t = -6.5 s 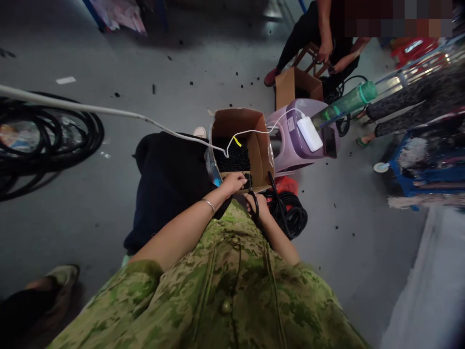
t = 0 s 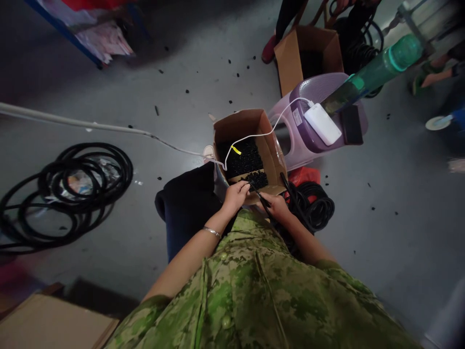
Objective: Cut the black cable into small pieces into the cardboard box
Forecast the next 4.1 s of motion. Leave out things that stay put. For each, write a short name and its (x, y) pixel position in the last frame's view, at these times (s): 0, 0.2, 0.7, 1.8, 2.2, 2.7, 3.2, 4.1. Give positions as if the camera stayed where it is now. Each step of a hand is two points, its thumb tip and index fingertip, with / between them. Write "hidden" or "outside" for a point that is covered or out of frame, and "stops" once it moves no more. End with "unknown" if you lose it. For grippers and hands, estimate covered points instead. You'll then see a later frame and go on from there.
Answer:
right hand: (257, 204)/(254, 195) (258, 205)/(255, 199) (258, 205)/(257, 195) (256, 209)/(255, 207) (258, 206)/(255, 197) (258, 204)/(255, 193) (258, 205)/(256, 199) (255, 201)/(253, 194)

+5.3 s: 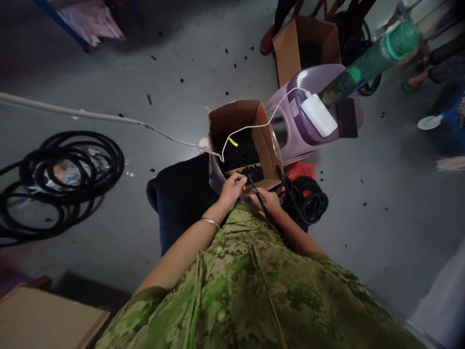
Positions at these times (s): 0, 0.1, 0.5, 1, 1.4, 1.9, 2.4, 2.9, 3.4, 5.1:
black cable: (246, 178) (247, 179) (246, 179) (245, 179) (245, 188) (243, 182) (243, 191) (247, 186) (246, 188) hidden
left hand: (248, 178)/(245, 180) (249, 179)/(247, 181) (249, 180)/(247, 181) (248, 176)/(246, 180) (248, 177)/(248, 176) (243, 174)/(243, 168) (250, 180)/(246, 183) stops
right hand: (251, 196)/(252, 191) (251, 195)/(251, 189) (251, 193)/(250, 187) (253, 194)/(253, 189) (256, 197)/(257, 190) (258, 197)/(259, 188) (254, 196)/(256, 190) (253, 195)/(254, 192) (254, 198)/(256, 195) (238, 155)/(246, 149)

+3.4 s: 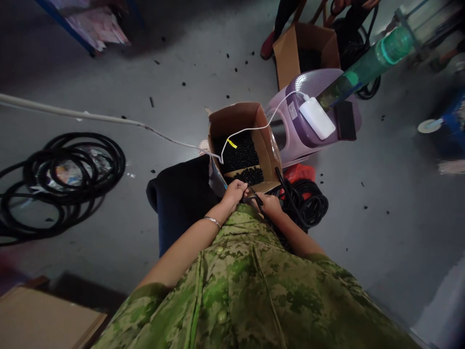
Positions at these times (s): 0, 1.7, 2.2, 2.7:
black-handled scissors: (256, 199) hidden hidden (241, 206)
black cable: (245, 189) hidden hidden (229, 188)
right hand: (253, 200)/(255, 197) (238, 157)/(246, 150) unknown

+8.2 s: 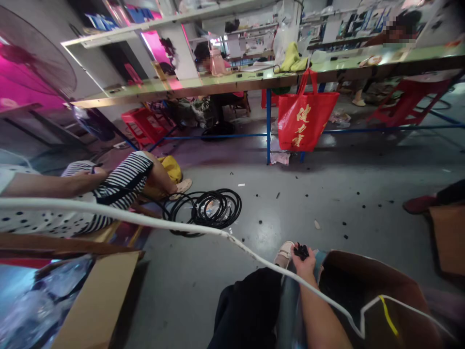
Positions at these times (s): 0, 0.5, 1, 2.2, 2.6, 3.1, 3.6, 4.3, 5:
handful of black cable pieces: (301, 252) (310, 271) (325, 303) outside outside outside outside outside (385, 342)

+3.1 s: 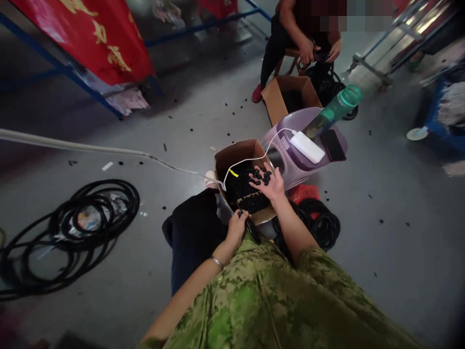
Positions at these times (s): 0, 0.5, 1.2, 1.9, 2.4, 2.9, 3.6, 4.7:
black-handled scissors: (251, 228) (252, 228) (252, 226) (252, 227) (251, 226) (251, 226) (252, 223) (262, 201)
black cable: (240, 213) (241, 213) (240, 213) (241, 213) (241, 213) (240, 212) (240, 210) (246, 206)
handful of black cable pieces: (263, 177) (262, 175) (254, 174) (250, 176) (249, 173) (249, 174) hidden hidden
left hand: (248, 211)/(248, 214) (248, 211)/(248, 214) (247, 211)/(249, 214) (248, 211)/(250, 214) (248, 211)/(250, 215) (248, 211)/(249, 214) (246, 208)/(247, 211) (257, 206)/(250, 194)
right hand: (277, 166)/(265, 164) (272, 164)/(262, 163) (262, 162)/(254, 165) (253, 165)/(248, 168) (252, 166)/(249, 168) (251, 168)/(249, 169) (255, 228)/(252, 221) (252, 201)/(254, 184)

